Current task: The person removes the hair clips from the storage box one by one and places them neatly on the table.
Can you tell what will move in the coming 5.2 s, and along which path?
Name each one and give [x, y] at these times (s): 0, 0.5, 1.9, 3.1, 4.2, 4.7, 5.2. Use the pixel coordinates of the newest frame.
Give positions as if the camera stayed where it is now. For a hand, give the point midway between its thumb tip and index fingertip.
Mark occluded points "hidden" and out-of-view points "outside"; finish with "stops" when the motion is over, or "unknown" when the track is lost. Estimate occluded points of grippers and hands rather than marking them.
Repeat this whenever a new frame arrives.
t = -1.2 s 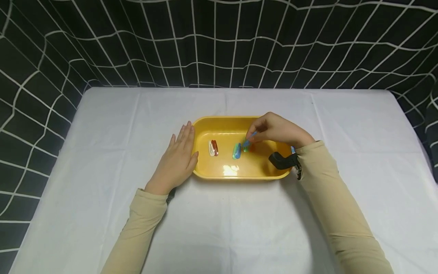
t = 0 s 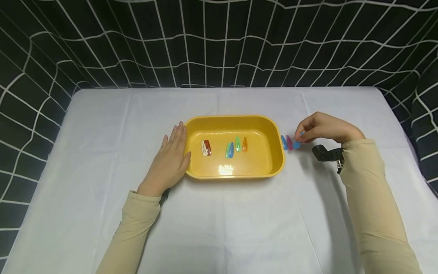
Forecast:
right hand: [299, 140] [297, 140] [298, 139] [307, 135] [310, 128] [306, 127] [298, 129]

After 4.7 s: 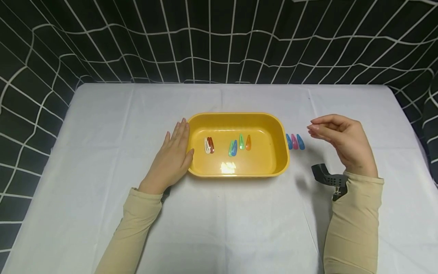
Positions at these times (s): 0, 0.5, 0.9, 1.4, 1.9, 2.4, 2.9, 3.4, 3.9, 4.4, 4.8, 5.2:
right hand: [312, 126] [304, 128] [298, 130] [294, 131] [291, 131] [287, 132] [270, 131] [261, 133] [254, 134] [254, 139] [256, 141] [257, 141]

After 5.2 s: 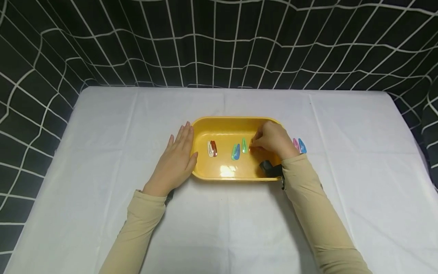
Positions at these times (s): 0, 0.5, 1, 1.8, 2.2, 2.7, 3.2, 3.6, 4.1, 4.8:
orange hair clip: [250, 146] [250, 145] [248, 144] [247, 140] [247, 140] [256, 140] [265, 141] [270, 141] [278, 142] [281, 142]
right hand: [259, 145] [259, 149] [256, 148] [254, 142] [256, 141] [263, 142] [271, 142] [276, 144] [282, 144] [286, 143]

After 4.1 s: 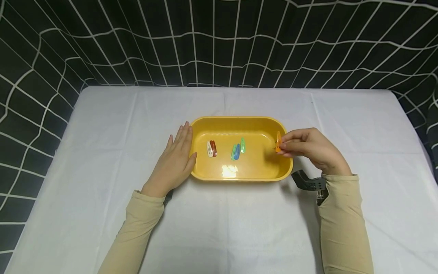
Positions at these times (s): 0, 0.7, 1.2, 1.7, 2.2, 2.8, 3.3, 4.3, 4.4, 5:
orange hair clip: [278, 142] [281, 142] [286, 142] [289, 141] [296, 140] [309, 139] [315, 143] [309, 146] stops
right hand: [282, 144] [286, 143] [289, 143] [293, 143] [300, 142] [312, 141] [318, 145] [313, 146] stops

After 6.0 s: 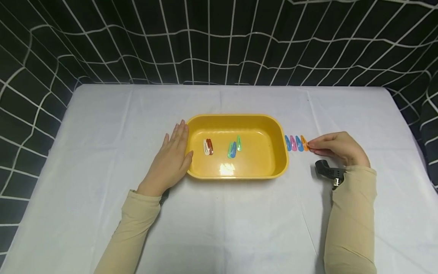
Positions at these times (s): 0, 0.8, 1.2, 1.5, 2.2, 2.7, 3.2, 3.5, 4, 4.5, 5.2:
right hand: [309, 144] [312, 133] [303, 127] [297, 126] [275, 125] [259, 128] [248, 131] [248, 135] [249, 139] [249, 144] [250, 146]

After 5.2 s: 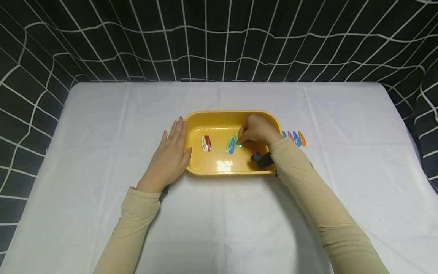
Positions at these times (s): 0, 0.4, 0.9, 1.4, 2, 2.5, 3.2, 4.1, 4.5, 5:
light green hair clip: [237, 141] [237, 141] [239, 139] [238, 135] [243, 134] [247, 136] [256, 136] [272, 133] [284, 132] [297, 130]
right hand: [248, 142] [248, 142] [248, 140] [248, 137] [253, 135] [256, 137] [264, 137] [278, 136] [288, 133] [301, 132]

